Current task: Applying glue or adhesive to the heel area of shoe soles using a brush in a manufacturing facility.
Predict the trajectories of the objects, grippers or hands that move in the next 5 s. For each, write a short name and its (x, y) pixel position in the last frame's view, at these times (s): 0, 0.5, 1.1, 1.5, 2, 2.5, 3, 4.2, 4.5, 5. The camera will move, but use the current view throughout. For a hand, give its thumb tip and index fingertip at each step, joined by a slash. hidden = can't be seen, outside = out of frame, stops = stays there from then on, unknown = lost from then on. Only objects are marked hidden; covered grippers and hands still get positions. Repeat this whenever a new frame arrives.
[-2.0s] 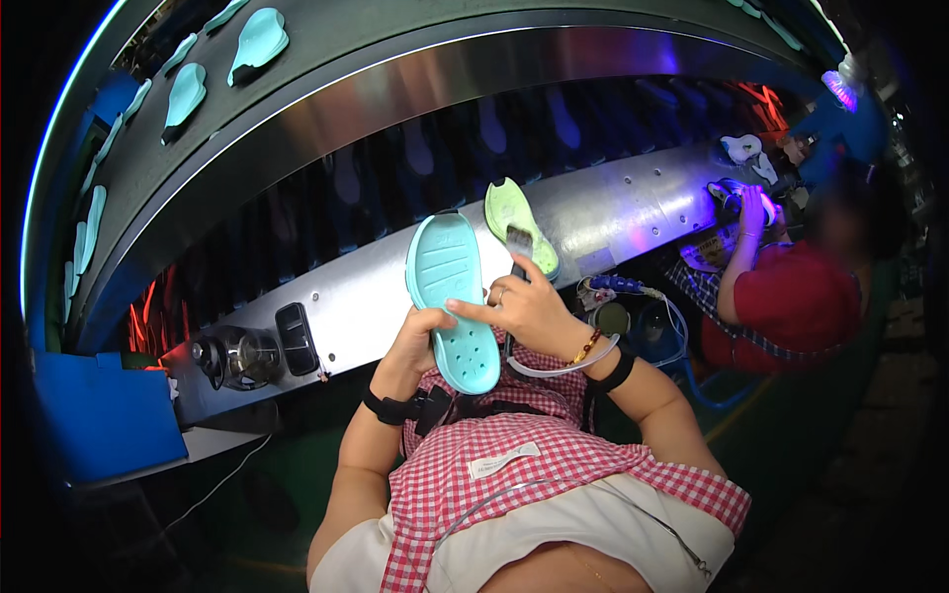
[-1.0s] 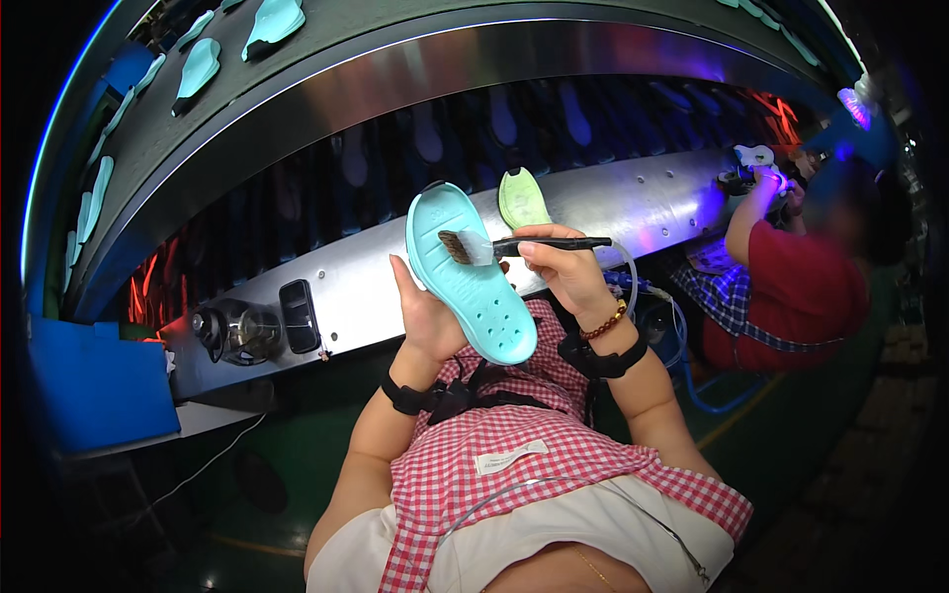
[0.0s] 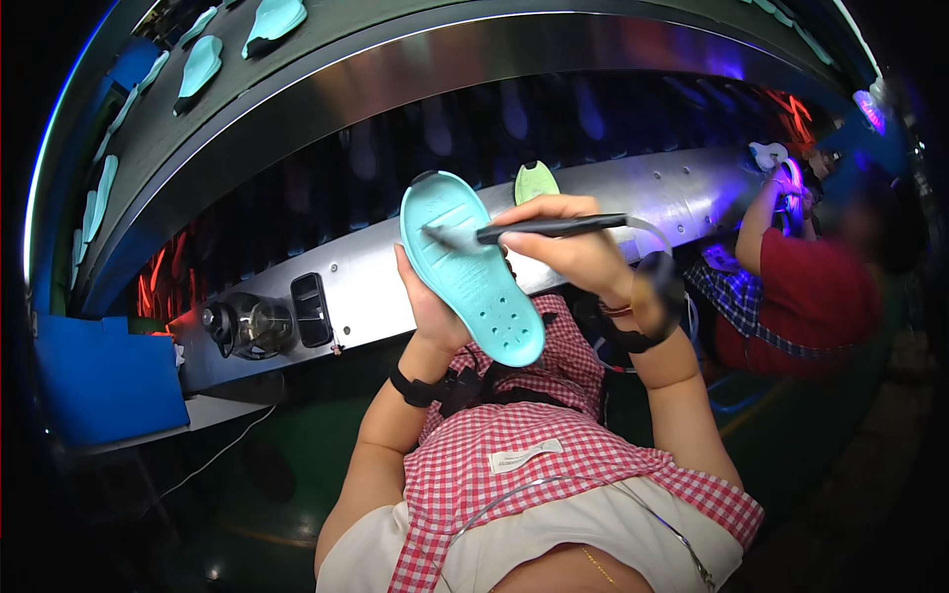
turquoise shoe sole: (469, 270) (421, 254) (394, 235) (474, 213) (521, 279) (480, 279) (461, 278) (401, 253) (439, 248) (442, 215)
black glue brush with tube: (522, 230) (546, 279) (542, 277) (558, 286) (589, 328) (584, 319) (533, 280) (542, 310) (535, 305) (535, 303)
left hand: (398, 247)/(473, 223) (348, 262)/(408, 208) (306, 257)/(382, 180) (422, 239)/(476, 226) (475, 259)/(506, 263) (412, 268)/(457, 265) (385, 256)/(458, 225) (309, 251)/(391, 190) (398, 243)/(447, 210) (383, 256)/(451, 213)
right hand: (510, 247)/(498, 226) (535, 304)/(517, 277) (539, 286)/(526, 271) (551, 308)/(534, 287) (588, 348)/(572, 338) (581, 334)/(571, 318) (522, 294)/(514, 273) (545, 328)/(528, 311) (546, 309)/(527, 294) (538, 309)/(522, 294)

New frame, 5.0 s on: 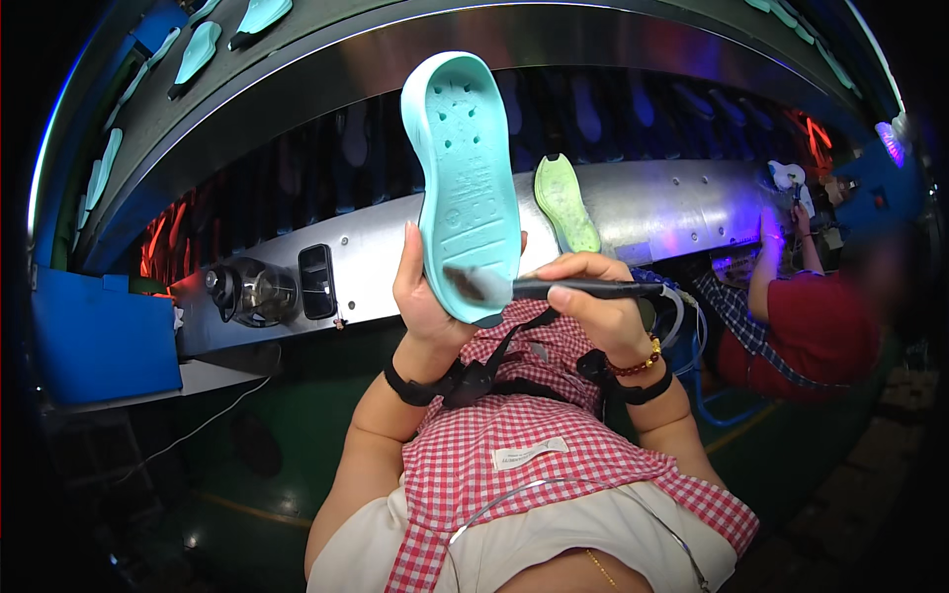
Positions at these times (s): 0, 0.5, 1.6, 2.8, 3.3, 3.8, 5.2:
turquoise shoe sole: (466, 190) (477, 168) (516, 252) (508, 188) (495, 180) outside outside
black glue brush with tube: (552, 288) (564, 284) (626, 285) (575, 251) (592, 249) (628, 263) (627, 261)
left hand: (401, 225)/(474, 189) (402, 206)/(466, 173) (478, 230)/(505, 233) (469, 204)/(488, 179) (455, 204)/(469, 173) outside outside
right hand: (554, 294)/(538, 277) (558, 302)/(539, 279) (618, 301)/(600, 287) (549, 277)/(529, 264) (552, 285)/(539, 274) (610, 272)/(615, 238) (617, 255)/(617, 221)

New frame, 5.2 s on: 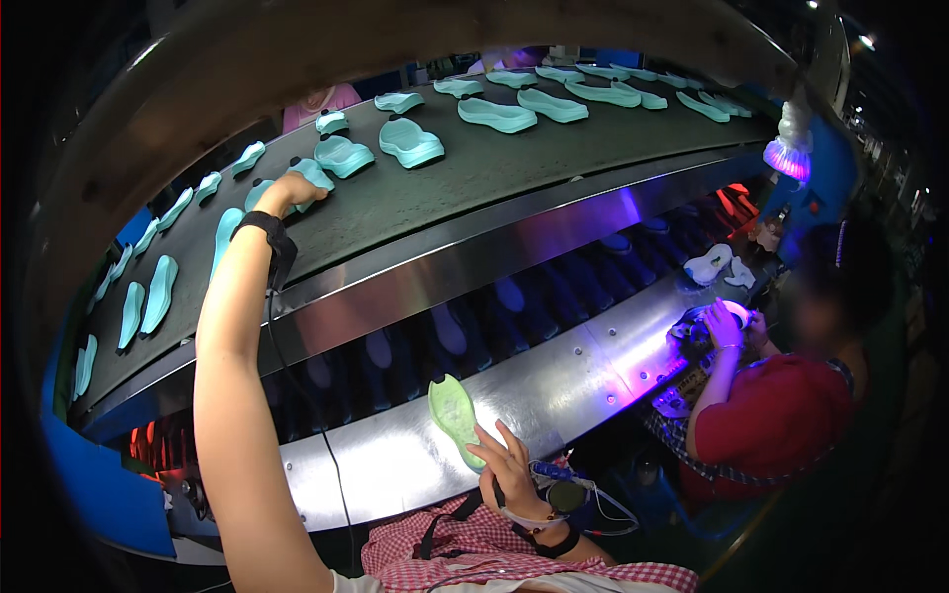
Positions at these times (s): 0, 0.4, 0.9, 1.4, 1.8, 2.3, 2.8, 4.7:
turquoise shoe sole: (310, 178) (406, 168) stops
black glue brush with tube: (495, 477) (500, 474) (494, 478) (494, 468) (470, 478) hidden hidden (471, 451)
turquoise shoe sole: (261, 194) (282, 171) (381, 168) (294, 325) (287, 503) (355, 494) (382, 467) (383, 472)
left hand: (329, 196)/(302, 186) (328, 199)/(314, 186) (389, 201)/(384, 179) (306, 326)/(297, 313) (294, 476)/(330, 458) (349, 473)/(382, 468) (365, 456)/(383, 449) outside
right hand: (489, 472)/(472, 447) (495, 467)/(478, 444) (491, 469)/(472, 453) (494, 458)/(474, 438) (463, 459)/(439, 445) (403, 509)/(388, 502) (458, 465)/(434, 447) (456, 451)/(454, 445)

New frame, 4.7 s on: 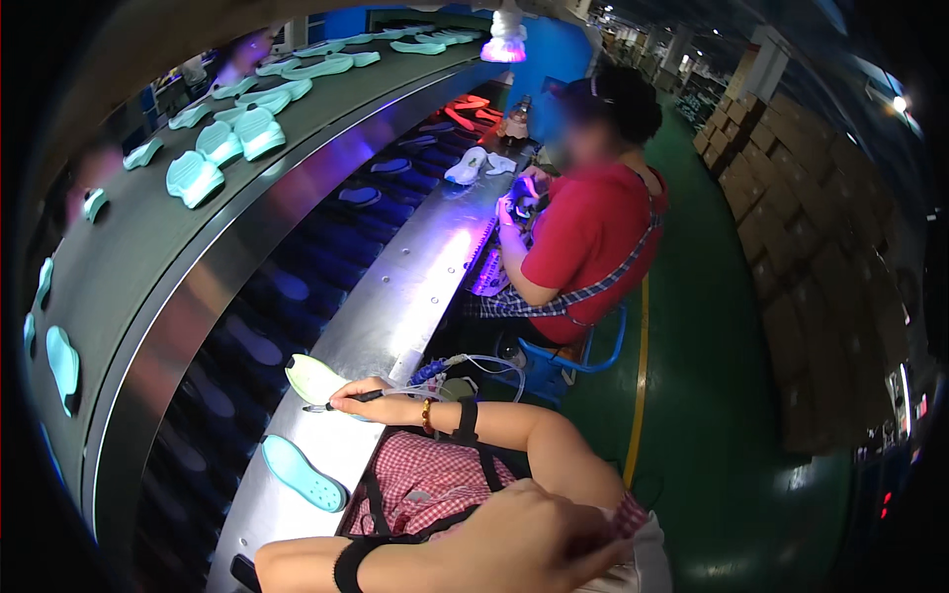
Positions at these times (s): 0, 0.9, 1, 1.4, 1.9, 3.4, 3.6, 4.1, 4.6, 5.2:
black glue brush with tube: (350, 400) (342, 396) (355, 385) (345, 398) (360, 392) (348, 395) (354, 395) (335, 431) (307, 422) (321, 436)
turquoise shoe sole: (304, 473) (304, 473) (304, 473) (312, 469) (285, 470) (261, 526) (221, 585) (337, 469) (341, 470) (316, 480)
left hand: (602, 573)/(577, 563) (491, 588)/(494, 545) (422, 548)/(422, 514) (330, 573)/(332, 551) (284, 572)/(288, 555) (201, 524)/(242, 495) (185, 573)/(197, 551) (270, 485)/(297, 441) (277, 488)/(303, 442) (251, 499)/(272, 450)
right hand: (338, 406)/(335, 407) (334, 402)/(332, 405) (346, 385)/(345, 390) (341, 385)/(332, 397) (363, 376)/(347, 388) (354, 399)/(339, 389) (359, 395)/(345, 386) (338, 433)/(324, 427) (306, 428)/(297, 424) (322, 453)/(309, 446)

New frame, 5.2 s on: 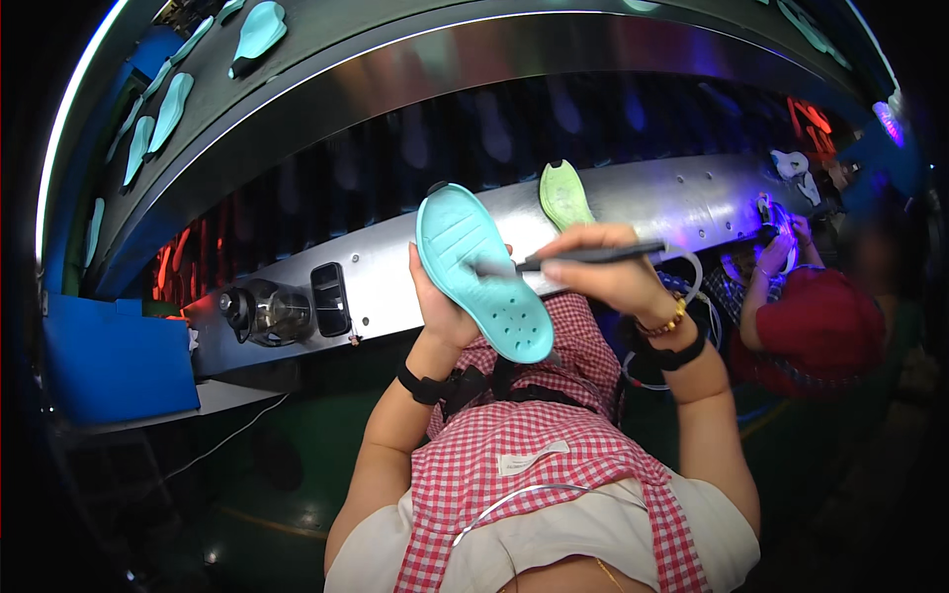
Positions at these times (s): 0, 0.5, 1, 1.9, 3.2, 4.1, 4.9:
black glue brush with tube: (560, 259) (552, 294) (560, 294) (566, 319) (593, 302) (558, 290) (546, 294)
turquoise shoe sole: (480, 274) (474, 263) (422, 249) (473, 206) (446, 274) (423, 249) (447, 194)
left hand: (411, 246)/(479, 222) (396, 247)/(475, 211) (331, 266)/(405, 193) (416, 249)/(473, 227) (380, 242)/(454, 227) (326, 254)/(408, 190) (394, 222)/(456, 181)
right hand: (547, 274)/(538, 256) (537, 316)/(520, 294) (548, 316)/(535, 294) (556, 331)/(540, 312) (585, 322)/(575, 294) (552, 313)/(539, 291) (540, 302)/(528, 278)

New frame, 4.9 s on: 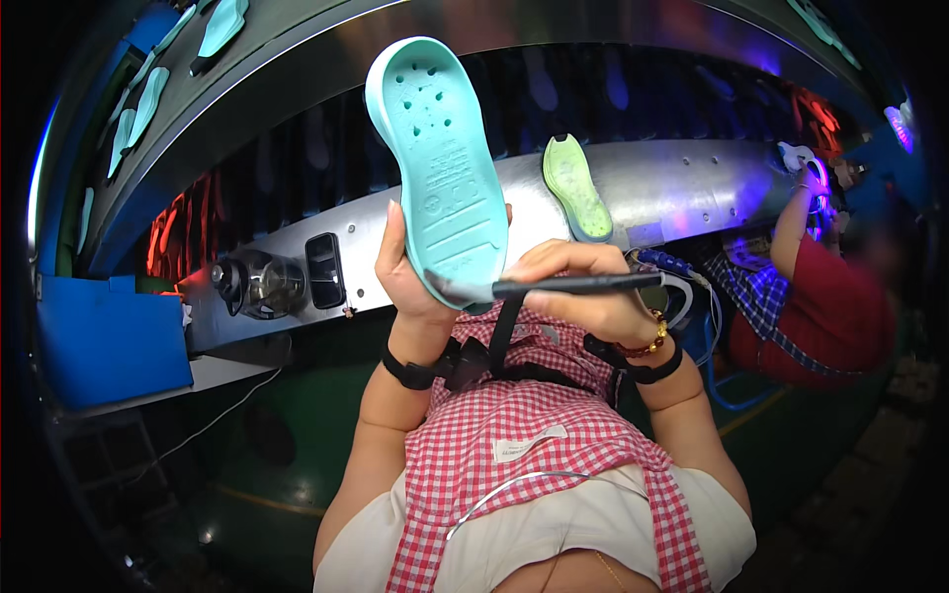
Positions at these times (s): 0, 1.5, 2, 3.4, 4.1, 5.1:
black glue brush with tube: (546, 286) (611, 268) (580, 214) (614, 231) (606, 227) (585, 235)
turquoise shoe sole: (443, 175) (516, 254) (513, 222) hidden hidden hidden
turquoise shoe sole: (222, 28) (222, 28) (222, 28) outside (509, 221) (493, 238)
left hand: (386, 204)/(453, 161) (482, 230)/(504, 229) (470, 213)/(512, 217) outside (442, 210)/(505, 195) (417, 204)/(498, 194)
right hand: (539, 293)/(527, 268) (610, 282)/(590, 270) (577, 218)/(563, 210) (613, 240)/(609, 221) (607, 236)/(598, 218) (569, 248)/(559, 232)

